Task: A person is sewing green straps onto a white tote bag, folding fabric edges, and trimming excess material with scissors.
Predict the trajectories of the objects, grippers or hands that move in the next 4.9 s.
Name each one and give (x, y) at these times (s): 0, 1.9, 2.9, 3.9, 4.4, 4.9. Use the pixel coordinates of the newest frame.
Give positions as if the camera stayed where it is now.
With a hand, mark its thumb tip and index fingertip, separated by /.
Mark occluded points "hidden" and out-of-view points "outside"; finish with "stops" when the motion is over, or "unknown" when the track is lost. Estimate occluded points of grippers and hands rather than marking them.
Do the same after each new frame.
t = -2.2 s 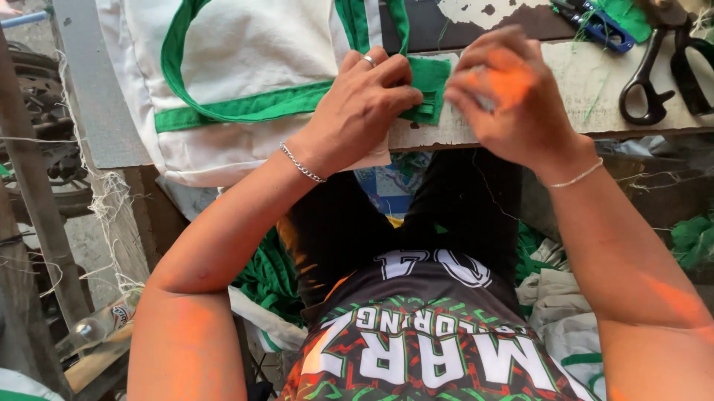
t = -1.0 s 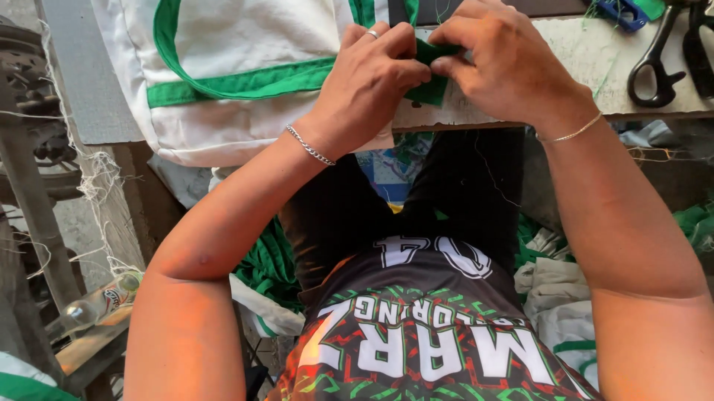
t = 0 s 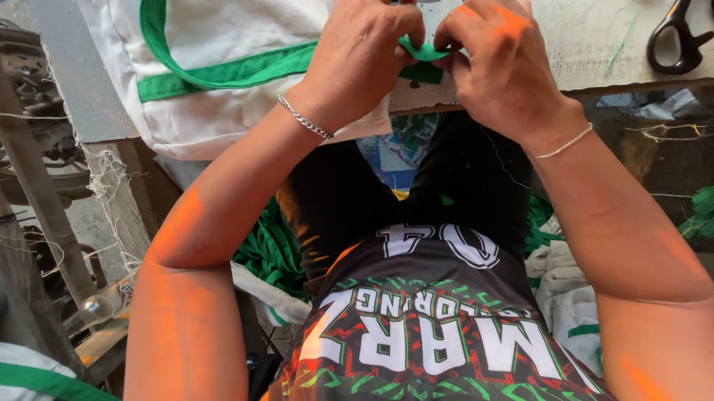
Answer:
white tote bag with green straps: (232, 47) (225, 70) (230, 66) stops
left hand: (402, 52)/(405, 49) (383, 46)/(395, 54) (382, 64)/(384, 77) (404, 50)/(397, 46) (391, 56)/(401, 63) (407, 58)/(412, 63)
right hand: (456, 51)/(453, 51) (454, 53)/(446, 47) (452, 63)/(447, 70) (447, 45)/(436, 38) (452, 37)/(475, 46) (450, 35)/(462, 42)

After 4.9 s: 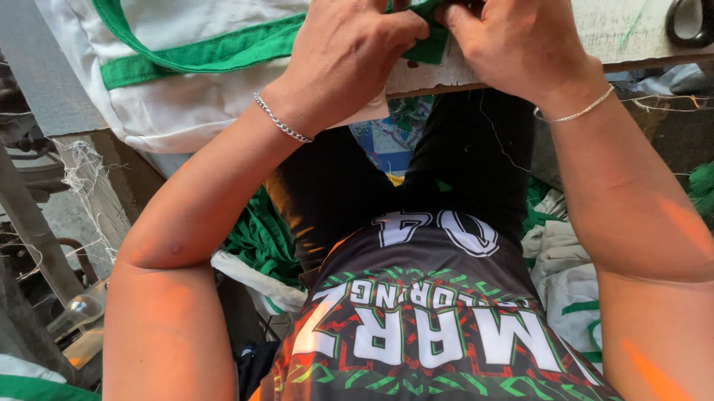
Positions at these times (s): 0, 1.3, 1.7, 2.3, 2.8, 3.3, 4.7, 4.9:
white tote bag with green straps: (206, 42) (207, 41) (205, 45) (203, 51) outside outside outside (111, 72)
small green fabric piece: (428, 33) (426, 40) (424, 41) (432, 39) (421, 43) (426, 66) hidden (332, 54)
left hand: (406, 32)/(411, 37) (410, 19)/(414, 13) (400, 18)/(402, 29) (398, 44)/(397, 56) (404, 80)/(398, 77) (415, 90)/(407, 93) (411, 3)/(403, 6) (350, 58)/(309, 62)
right hand: (451, 3)/(465, 11) (451, 22)/(443, 23) (467, 29)/(444, 30) (442, 47)/(446, 54) (424, 83)/(423, 68) (432, 87)/(435, 89) (269, 33)/(308, 22) (345, 58)/(363, 57)

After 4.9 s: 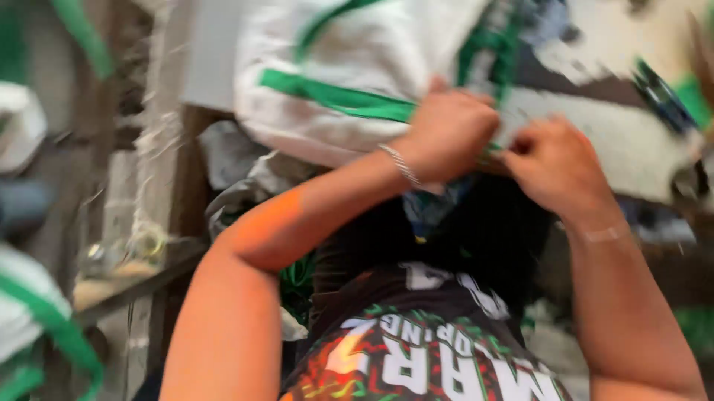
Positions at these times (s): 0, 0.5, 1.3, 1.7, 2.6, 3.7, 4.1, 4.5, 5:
white tote bag with green straps: (363, 61) (450, 66) (477, 62) (475, 62) (470, 61) (466, 26) (503, 9) outside outside
small green fabric piece: (494, 149) (549, 188) (552, 187) (550, 186) (553, 187) (582, 139) (604, 121) (623, 90) (622, 90)
left hand: (505, 159)/(477, 143) (532, 174)/(531, 183) (532, 195)/(541, 191) (543, 180)/(522, 180) (551, 171)/(546, 180) (563, 141)/(565, 141) (591, 120)/(590, 123) (607, 95)/(609, 95) (606, 97)/(613, 90)
right hand: (502, 157)/(510, 165) (549, 214)/(552, 195) (550, 209)/(557, 196) (548, 209)/(556, 195) (530, 217)/(545, 194) outside (593, 145)/(605, 124) (612, 121)/(631, 89) (618, 114)/(637, 82)

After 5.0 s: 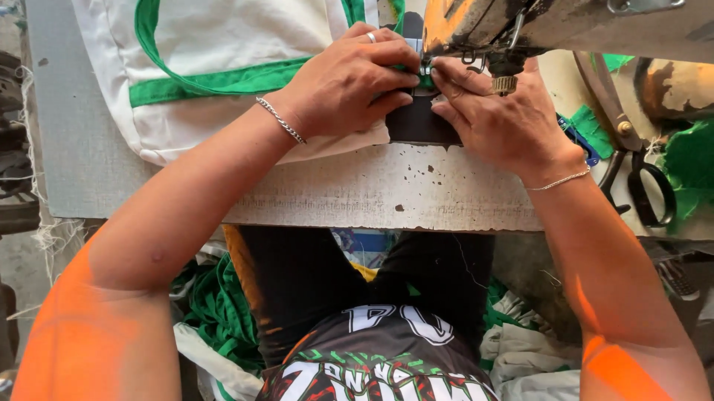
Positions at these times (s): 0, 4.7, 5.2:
white tote bag with green straps: (229, 50) (206, 54) (207, 44)
small green fabric piece: (425, 81) (407, 115) (407, 115)
left hand: (412, 99)/(417, 87) (389, 118)/(389, 122) (387, 121)/(395, 115)

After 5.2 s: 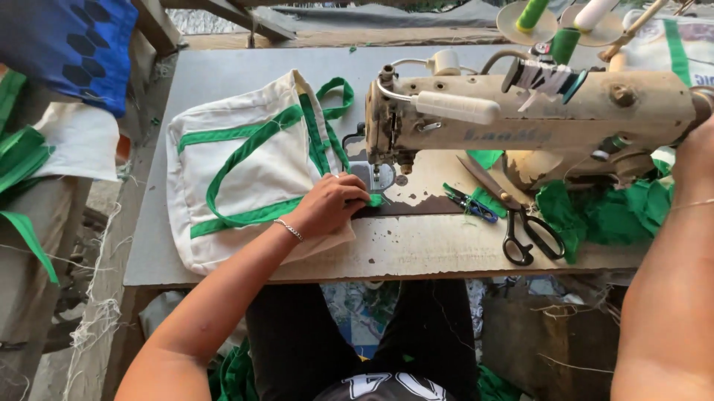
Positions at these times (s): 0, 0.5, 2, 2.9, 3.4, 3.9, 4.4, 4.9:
white tote bag with green straps: (259, 169) (221, 192) (216, 231) (217, 232) (222, 227) (232, 226) (230, 220) (229, 225)
small green fabric piece: (375, 200) (332, 244) (328, 244) (330, 245) (328, 259) (331, 262) (312, 264) (343, 255)
large black-handled scissors: (513, 209) (513, 209) (336, 274) (351, 284) (429, 224) (428, 197) stops
left hand: (363, 205)/(368, 202) (325, 248)/(326, 246) (315, 253)/(320, 254) (313, 251)/(320, 253) (313, 265)/(316, 251) (317, 257)/(319, 255) (313, 256)/(311, 247) (331, 254)/(328, 254)

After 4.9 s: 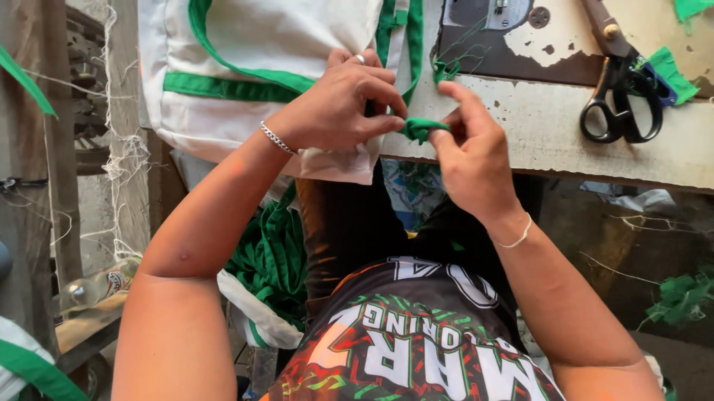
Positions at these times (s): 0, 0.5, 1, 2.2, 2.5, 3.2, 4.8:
white tote bag with green straps: (266, 61) (266, 61) (275, 64) (285, 68) (285, 72) (284, 76) (279, 78)
small green fabric piece: (423, 129) (424, 117) (427, 124) (407, 91) (413, 87) (421, 91) (440, 117)
left hand: (406, 125)/(401, 125) (414, 109)/(404, 116) (410, 111)/(376, 120) (386, 97)/(383, 86) (401, 96)/(398, 90) (410, 114)/(402, 105) (419, 119)/(414, 124)
right hand: (438, 129)/(432, 106) (443, 126)/(426, 101) (450, 125)/(438, 141) (402, 104)/(417, 94) (405, 102)/(418, 103) (419, 100)/(437, 89) (426, 148)/(436, 100)

